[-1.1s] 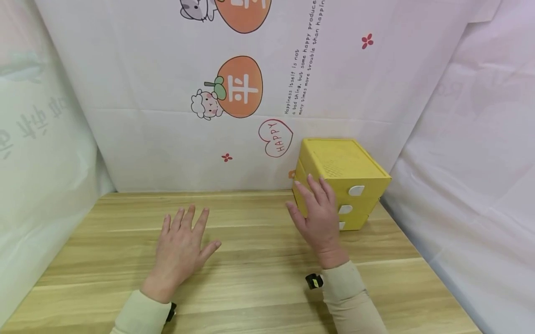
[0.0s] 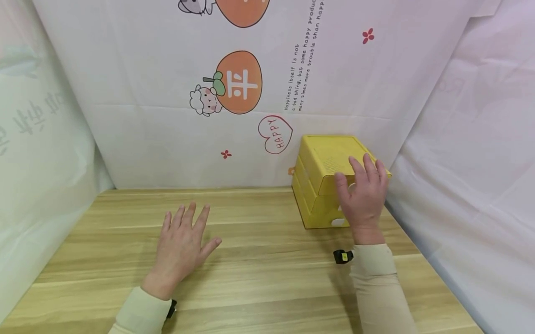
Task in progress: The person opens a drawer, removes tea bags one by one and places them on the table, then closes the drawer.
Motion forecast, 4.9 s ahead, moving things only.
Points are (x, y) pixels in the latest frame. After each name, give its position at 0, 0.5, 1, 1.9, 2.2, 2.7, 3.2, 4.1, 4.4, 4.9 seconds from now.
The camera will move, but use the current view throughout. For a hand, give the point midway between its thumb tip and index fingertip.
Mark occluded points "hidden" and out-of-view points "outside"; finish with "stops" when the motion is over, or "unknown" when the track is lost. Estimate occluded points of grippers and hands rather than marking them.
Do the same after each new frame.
yellow three-drawer storage box: (337, 179) (337, 179) (337, 179) (337, 179) (337, 179) (337, 179) (337, 180) (331, 182) (327, 181) (319, 181)
yellow drawer with white handle: (337, 187) (337, 187) (337, 187) (337, 187) (337, 187) (337, 187) (353, 187) (339, 189) (333, 188) (322, 190)
right hand: (350, 165) (368, 156) (382, 151) (387, 153) (389, 153) (394, 156) (388, 162) (379, 165) (375, 166) (365, 166)

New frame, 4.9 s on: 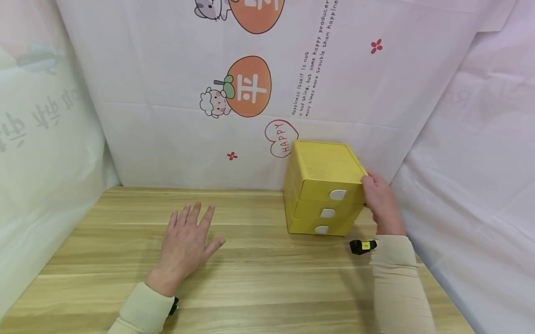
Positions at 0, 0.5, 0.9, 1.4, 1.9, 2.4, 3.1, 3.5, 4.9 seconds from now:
yellow three-drawer storage box: (324, 186) (318, 186) (315, 186) (309, 186) (305, 186) (300, 185) (294, 185) (292, 186) (286, 186)
yellow drawer with white handle: (336, 193) (329, 193) (324, 193) (318, 193) (313, 193) (307, 193) (300, 193) (297, 192) (290, 194)
right hand: (370, 172) (363, 173) (359, 172) (353, 171) (348, 171) (342, 170) (335, 169) (332, 169) (326, 169)

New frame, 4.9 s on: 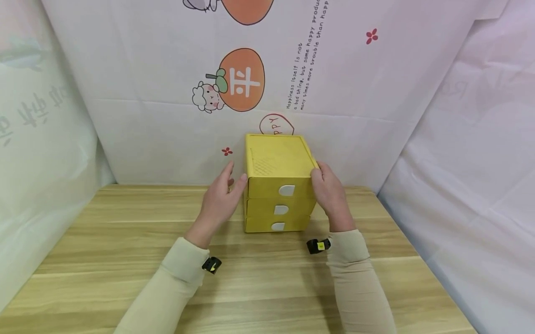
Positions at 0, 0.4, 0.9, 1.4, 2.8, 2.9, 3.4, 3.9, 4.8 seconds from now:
yellow three-drawer storage box: (281, 182) (280, 181) (277, 182) (274, 181) (262, 184) (262, 184) (258, 185) (254, 185) (248, 185)
yellow drawer with white handle: (285, 189) (284, 188) (282, 189) (278, 189) (266, 191) (265, 192) (261, 192) (257, 194) (251, 193)
left hand: (244, 167) (250, 162) (252, 160) (250, 159) (238, 162) (238, 162) (233, 162) (229, 163) (223, 162)
right hand: (321, 164) (319, 164) (317, 163) (314, 164) (303, 166) (302, 166) (299, 167) (295, 168) (290, 168)

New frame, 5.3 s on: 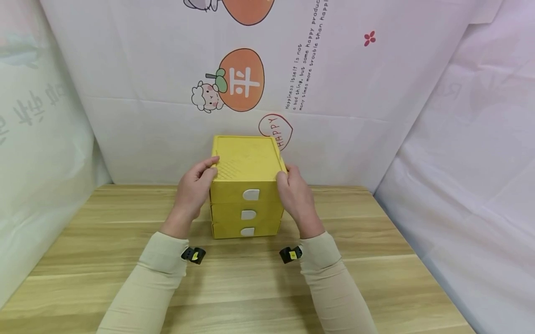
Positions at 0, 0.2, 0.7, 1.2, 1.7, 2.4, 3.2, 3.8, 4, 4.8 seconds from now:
right hand: (288, 168) (289, 168) (289, 167) (289, 168) (290, 166) (291, 158) (259, 180) (248, 193) stops

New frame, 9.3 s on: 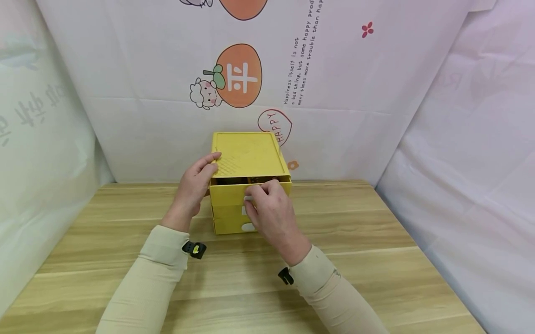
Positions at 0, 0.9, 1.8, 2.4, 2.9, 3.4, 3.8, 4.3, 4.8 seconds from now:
yellow drawer with white handle: (251, 195) (251, 199) (251, 204) (252, 207) (253, 210) (253, 212) (253, 215) (254, 219) (254, 221)
right hand: (252, 198) (252, 203) (253, 207) (254, 211) (255, 213) (255, 217) (254, 220) (255, 224) (256, 227)

